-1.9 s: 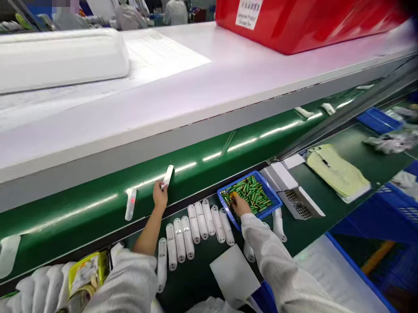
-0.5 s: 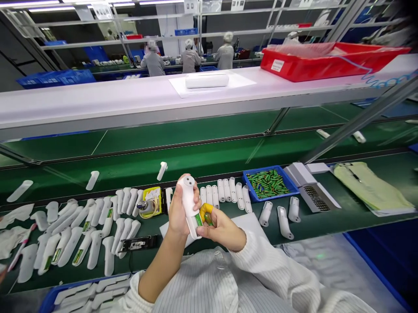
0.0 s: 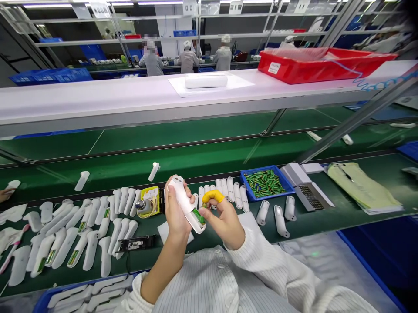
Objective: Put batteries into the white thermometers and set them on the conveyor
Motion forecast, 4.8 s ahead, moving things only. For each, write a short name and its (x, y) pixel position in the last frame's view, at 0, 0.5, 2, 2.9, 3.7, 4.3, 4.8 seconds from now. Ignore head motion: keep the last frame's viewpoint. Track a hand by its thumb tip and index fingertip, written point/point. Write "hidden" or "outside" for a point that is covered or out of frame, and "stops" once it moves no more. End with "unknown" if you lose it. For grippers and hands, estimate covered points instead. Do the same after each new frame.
white thermometer: (185, 203) (187, 202) (187, 173) (170, 163) stops
white thermometer: (194, 208) (194, 208) (194, 208) (195, 204) (185, 198) (190, 204) (188, 204)
green batteries: hidden hidden hidden hidden (253, 183) (232, 204) (196, 212)
left hand: (172, 183)/(177, 179) (169, 185)/(179, 185) (189, 173)/(188, 174) (195, 216)/(195, 203) (179, 180)/(182, 176) (183, 183)/(188, 177) (181, 183)/(185, 178)
right hand: (198, 208)/(201, 202) (196, 221)/(194, 210) (247, 181)/(247, 181) (253, 178)/(255, 182) (255, 176)/(253, 179) (230, 194)/(222, 187) (199, 218)/(204, 229)

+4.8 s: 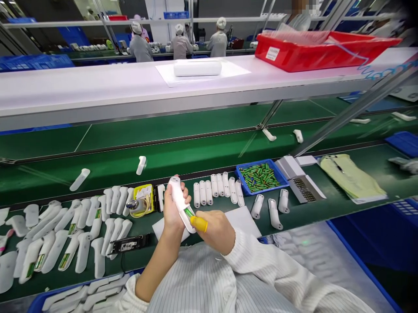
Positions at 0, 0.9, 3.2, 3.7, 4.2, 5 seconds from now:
white thermometer: (181, 204) (182, 200) hidden (177, 184) (168, 169) (168, 169)
white thermometer: (269, 135) (269, 135) (269, 135) (269, 135) (269, 135) (228, 138)
right hand: (192, 221)/(197, 232) (197, 210)/(200, 206) unknown

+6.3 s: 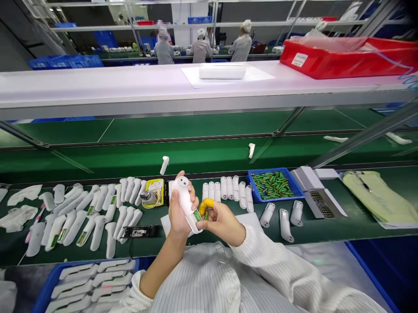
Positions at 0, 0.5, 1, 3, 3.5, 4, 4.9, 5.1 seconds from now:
white thermometer: (187, 204) (187, 203) (201, 184) (177, 164) stops
white thermometer: (251, 150) (251, 150) (251, 150) (222, 154) (213, 180) (196, 191) (194, 197) (196, 199)
green batteries: hidden hidden hidden (264, 187) (254, 185) (207, 202) (208, 211) (213, 218)
left hand: (177, 187)/(182, 175) (175, 187)/(180, 180) (189, 177)/(198, 168) (228, 152)/(226, 151) (218, 167)/(220, 170) (195, 175)/(205, 182) (191, 186)/(200, 187) (195, 189)/(201, 185)
right hand: (193, 225)/(200, 214) (192, 213)/(195, 212) (216, 208)/(209, 193) (266, 181)/(263, 185) (256, 176)/(250, 178) (208, 211)/(211, 220) (217, 203)/(211, 203) (208, 214)/(210, 208)

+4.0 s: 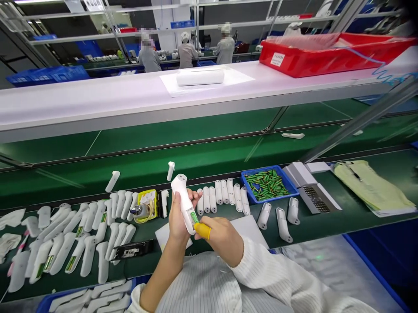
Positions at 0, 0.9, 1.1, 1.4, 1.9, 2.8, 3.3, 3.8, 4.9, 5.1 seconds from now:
white thermometer: (185, 203) (182, 212) (185, 212) (182, 208) (192, 202) (176, 177) (164, 167) stops
white thermometer: (201, 202) (201, 202) (201, 202) (201, 202) (201, 202) (201, 202) (201, 202) (195, 200) (169, 220) (167, 225)
green batteries: (194, 217) (192, 230) (199, 238) (196, 227) hidden hidden hidden hidden hidden hidden
left hand: (179, 189)/(190, 196) (173, 204)/(183, 203) (177, 207)/(184, 201) (173, 208)/(174, 197) (190, 204)/(192, 192) (184, 177)/(182, 172) (196, 185)/(198, 182) (193, 205)/(191, 201) (153, 196)/(166, 195) (153, 199)/(167, 199)
right hand: (195, 228)/(199, 236) (200, 222)/(196, 220) (192, 235)/(196, 226) (191, 238)/(191, 221) (207, 221)/(201, 211) (255, 189)/(260, 189) (249, 185)/(251, 186) unknown

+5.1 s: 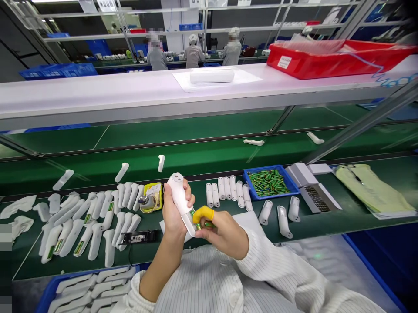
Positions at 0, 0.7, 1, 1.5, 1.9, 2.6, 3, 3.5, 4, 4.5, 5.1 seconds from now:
white thermometer: (182, 203) (181, 204) (181, 204) (185, 194) (197, 193) (195, 188) (182, 171) (105, 169) stops
white thermometer: (254, 142) (254, 142) (254, 142) (254, 142) (254, 142) (254, 142) (254, 142) (260, 112) (253, 123) (243, 141) (228, 155)
green batteries: hidden hidden hidden hidden hidden hidden hidden hidden hidden (264, 177) (221, 202)
left hand: (168, 181)/(181, 182) (163, 184)/(175, 183) (164, 184)/(178, 185) (167, 180)/(177, 178) (202, 192)/(203, 180) (201, 173)/(201, 176) (192, 169)/(189, 161) (225, 150)/(225, 144) unknown
right hand: (192, 232)/(197, 226) (208, 203)/(207, 204) (192, 208)/(198, 204) (196, 213)/(195, 200) (213, 201)/(205, 198) (245, 188)/(242, 186) (259, 193)/(262, 189) (254, 192)/(255, 192) (255, 190)/(255, 191) (264, 172)/(259, 177) (217, 202)/(215, 203)

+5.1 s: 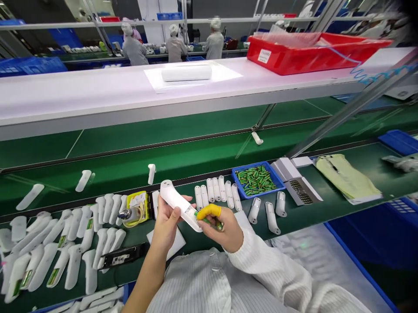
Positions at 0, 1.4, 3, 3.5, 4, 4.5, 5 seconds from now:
white thermometer: (180, 205) (172, 213) (171, 171) (160, 167) stops
white thermometer: (199, 197) (199, 197) (199, 197) (200, 196) (191, 200) (176, 208) (167, 221)
green batteries: (204, 218) (188, 229) hidden hidden hidden hidden hidden
green batteries: hidden hidden hidden hidden hidden (233, 193) (179, 235)
left hand: (181, 203)/(172, 187) (169, 217)/(157, 197) (179, 174)/(175, 166) (199, 196)/(201, 193) (188, 203)/(184, 198) (167, 187)/(175, 181) (154, 198)/(161, 186)
right hand: (198, 220)/(198, 220) (178, 237)/(178, 223) (251, 182)/(253, 179) (245, 182)/(246, 178) unknown

